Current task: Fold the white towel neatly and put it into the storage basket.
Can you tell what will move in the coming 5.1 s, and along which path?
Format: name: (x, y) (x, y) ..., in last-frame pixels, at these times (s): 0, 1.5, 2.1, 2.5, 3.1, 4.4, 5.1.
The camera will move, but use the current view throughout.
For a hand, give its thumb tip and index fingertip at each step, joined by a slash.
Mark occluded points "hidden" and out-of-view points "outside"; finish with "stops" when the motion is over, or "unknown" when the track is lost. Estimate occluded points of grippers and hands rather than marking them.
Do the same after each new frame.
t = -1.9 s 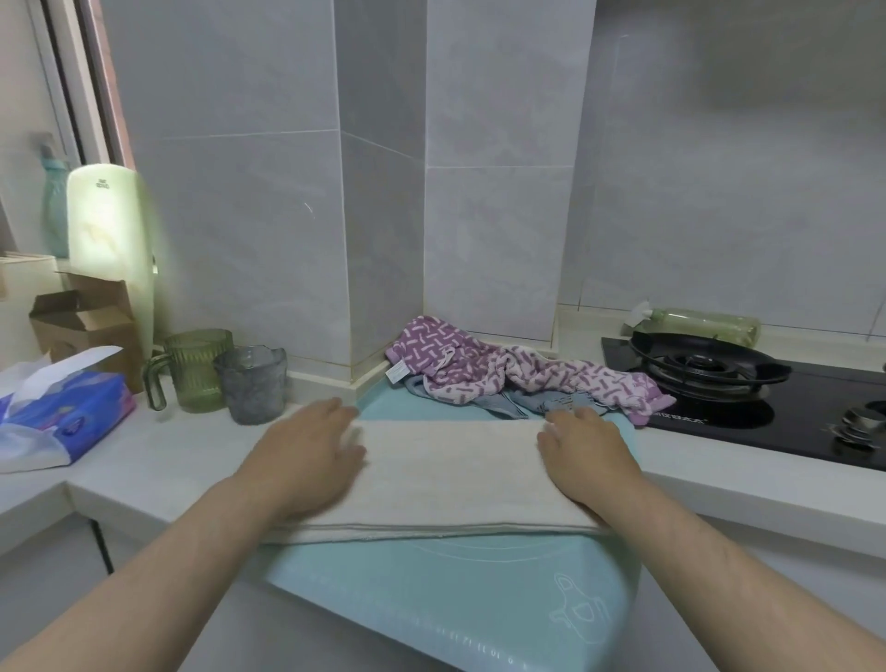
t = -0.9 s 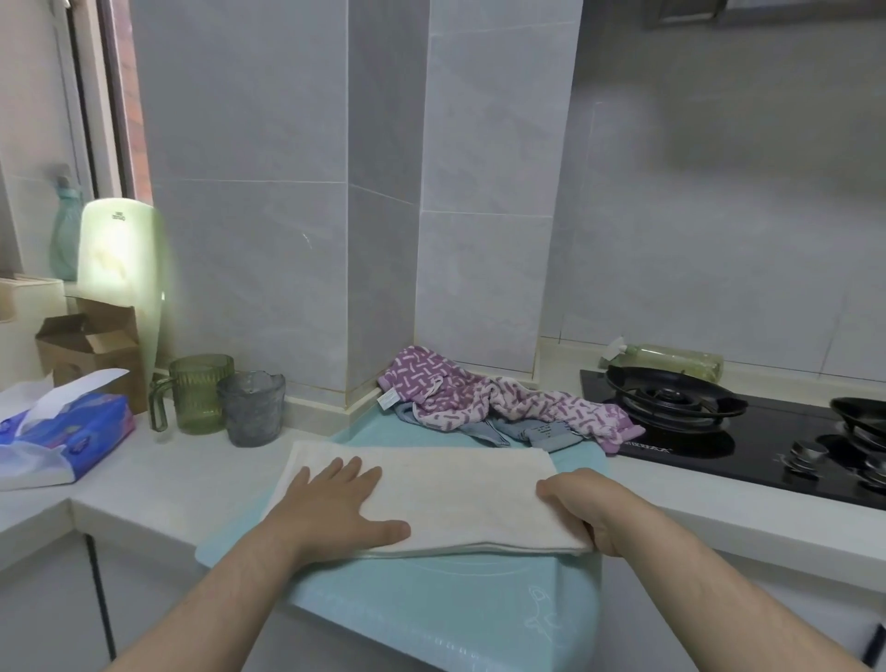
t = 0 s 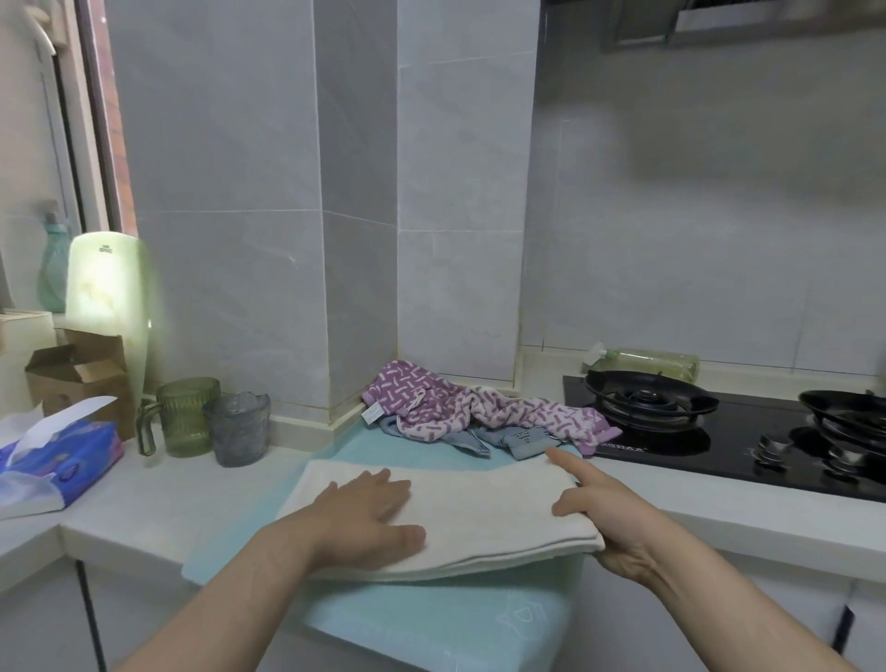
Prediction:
white towel: (446, 518) (430, 547) (460, 542) (414, 529) (397, 537) (406, 494) (425, 524)
left hand: (423, 532)/(412, 477) (378, 469)/(390, 491) (453, 507)/(450, 464) (372, 493)/(381, 452) (330, 502)/(347, 476) (373, 455)/(353, 388) (391, 480)/(400, 470)
right hand: (554, 517)/(536, 454) (427, 517)/(426, 484) (506, 492)/(493, 477) (459, 493)/(458, 460) (425, 516)/(430, 482) (442, 459)/(428, 432) (470, 499)/(460, 504)

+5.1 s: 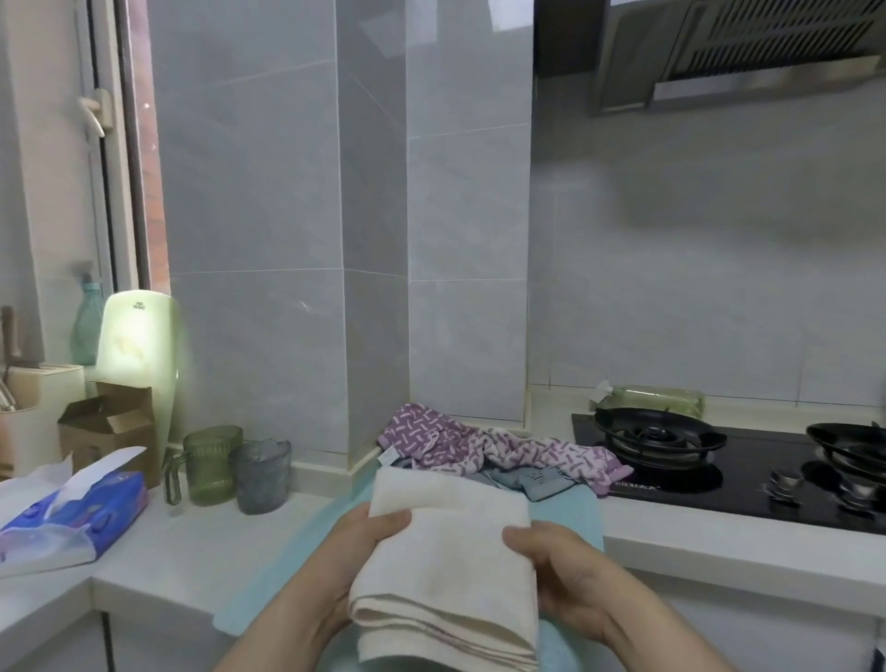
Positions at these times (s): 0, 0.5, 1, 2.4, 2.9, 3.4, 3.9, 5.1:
white towel: (448, 568) (455, 574) (461, 579) (467, 608) (465, 618) (466, 615) (461, 622) (443, 531)
left hand: (415, 525)/(423, 514) (395, 576)/(410, 538) (408, 596)/(420, 538) (381, 628)/(383, 614) (373, 652)/(387, 635) (432, 601)/(410, 588) (406, 629)/(393, 597) (376, 482)/(383, 508)
right hand: (492, 542)/(481, 548) (497, 574)/(494, 527) (520, 592)/(500, 537) (527, 609)/(519, 599) (543, 645)/(516, 617) (503, 563)/(533, 580) (492, 615)/(503, 583) (505, 484)/(488, 493)

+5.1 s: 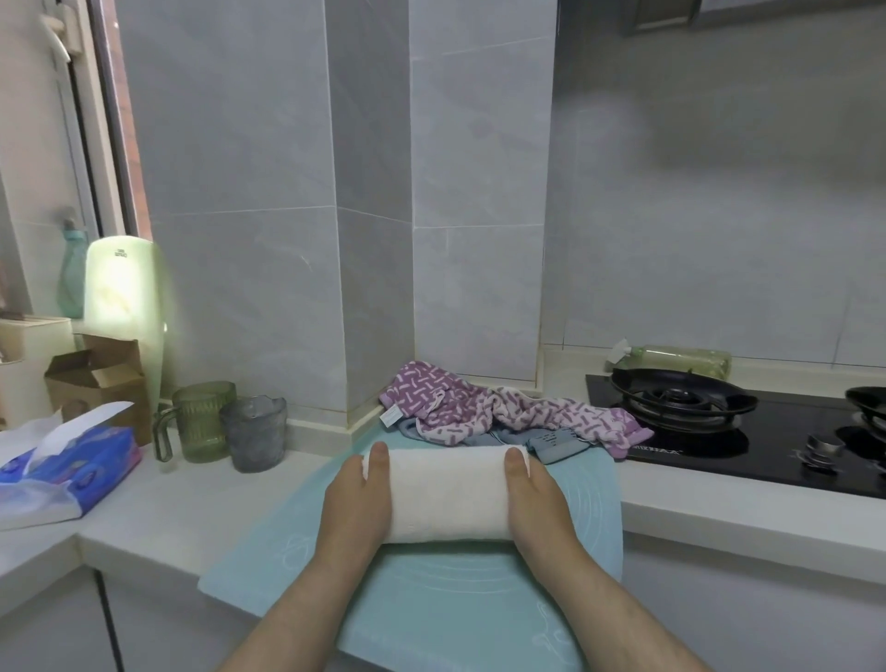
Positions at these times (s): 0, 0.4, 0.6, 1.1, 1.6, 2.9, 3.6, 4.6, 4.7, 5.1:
white towel: (447, 495) (450, 500) (449, 500) (450, 499) (449, 493) (746, 223) outside outside outside outside
left hand: (373, 441)/(382, 469) (373, 443)/(382, 474) (374, 442)/(382, 479) (373, 442)/(377, 484) (381, 455)/(387, 484) (631, 282)/(634, 237) outside outside outside outside
right hand: (516, 446)/(496, 456) (514, 447)/(501, 471) (514, 445)/(503, 474) (515, 446)/(505, 480) (507, 462)/(498, 478) (850, 270)/(834, 222) outside outside outside outside

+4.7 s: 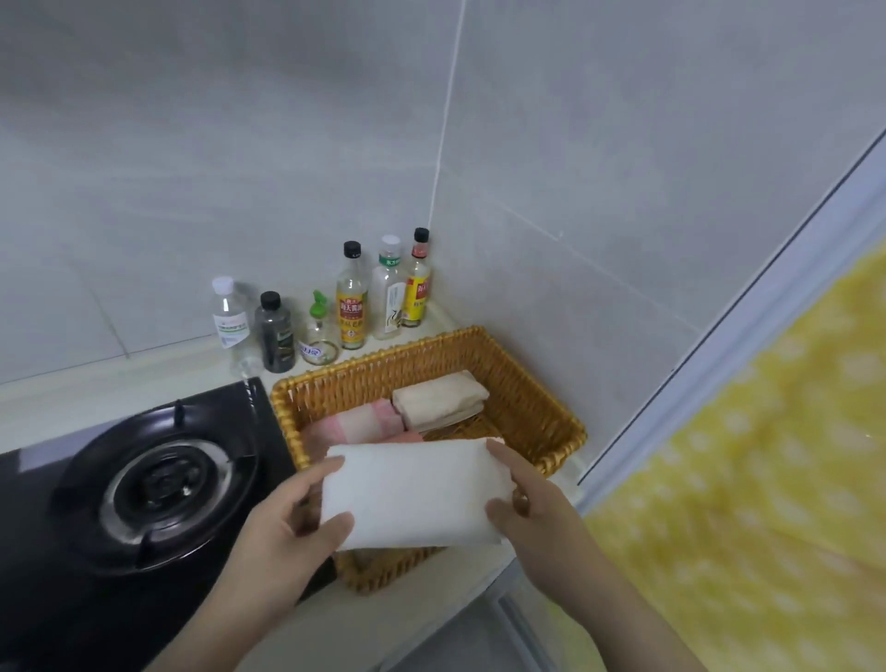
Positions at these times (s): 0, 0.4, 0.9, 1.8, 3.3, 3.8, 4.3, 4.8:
white towel: (417, 493) (454, 442) (476, 409) (475, 424) (459, 437) (456, 443) (476, 436) (476, 436)
left hand: (347, 526)/(349, 466) (406, 478)/(395, 435) (437, 452)/(424, 412) (455, 442)/(426, 405) (459, 438)/(424, 411) (461, 440)/(424, 415) (411, 414)/(406, 385) (352, 428)/(338, 393)
right hand: (489, 497)/(485, 438) (508, 430)/(490, 401) (511, 405)/(493, 375) (504, 417)/(490, 392) (457, 415)/(451, 381) (456, 430)/(456, 403) (463, 389)/(454, 382) (415, 403)/(400, 381)

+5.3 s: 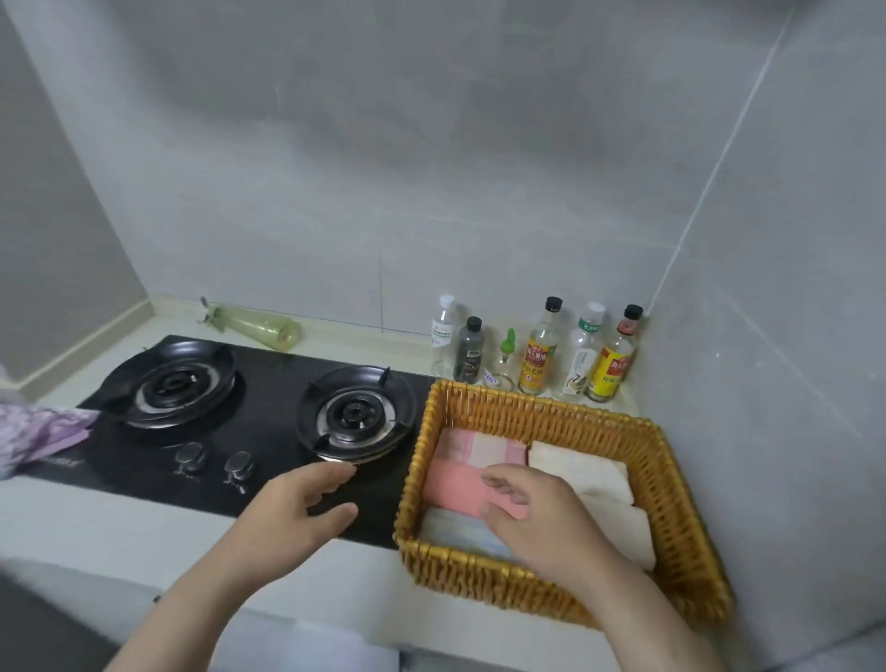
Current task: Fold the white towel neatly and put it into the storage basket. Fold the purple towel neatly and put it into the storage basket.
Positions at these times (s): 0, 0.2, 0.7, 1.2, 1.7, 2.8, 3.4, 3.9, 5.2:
purple patterned towel: (35, 432) (35, 432) (35, 432) (35, 432) (35, 432) (35, 432) (35, 432) (35, 432) (35, 407)
left hand: (354, 509)/(361, 470) (303, 601)/(309, 559) outside outside unknown
right hand: (482, 505)/(475, 467) (475, 568)/(463, 530) outside/(252, 628) outside outside outside outside outside outside

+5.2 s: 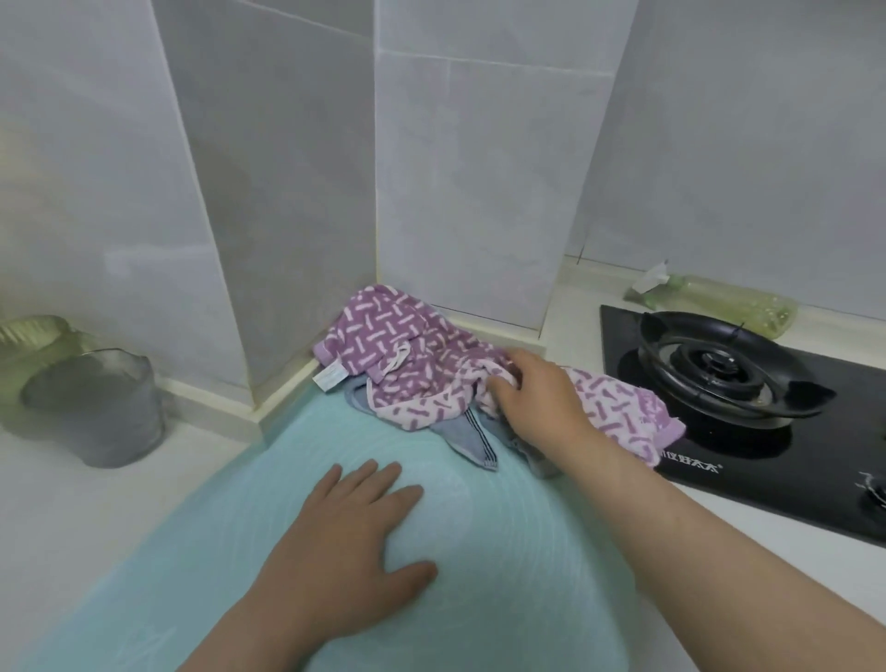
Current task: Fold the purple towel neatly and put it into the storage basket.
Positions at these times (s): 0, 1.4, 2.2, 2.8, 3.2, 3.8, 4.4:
purple patterned towel: (478, 376) outside (441, 633) outside outside hidden hidden
left hand: (436, 562)/(426, 464) outside outside outside/(88, 622) unknown
right hand: (493, 375)/(492, 359) outside (521, 566)/(527, 566) outside/(759, 650) unknown

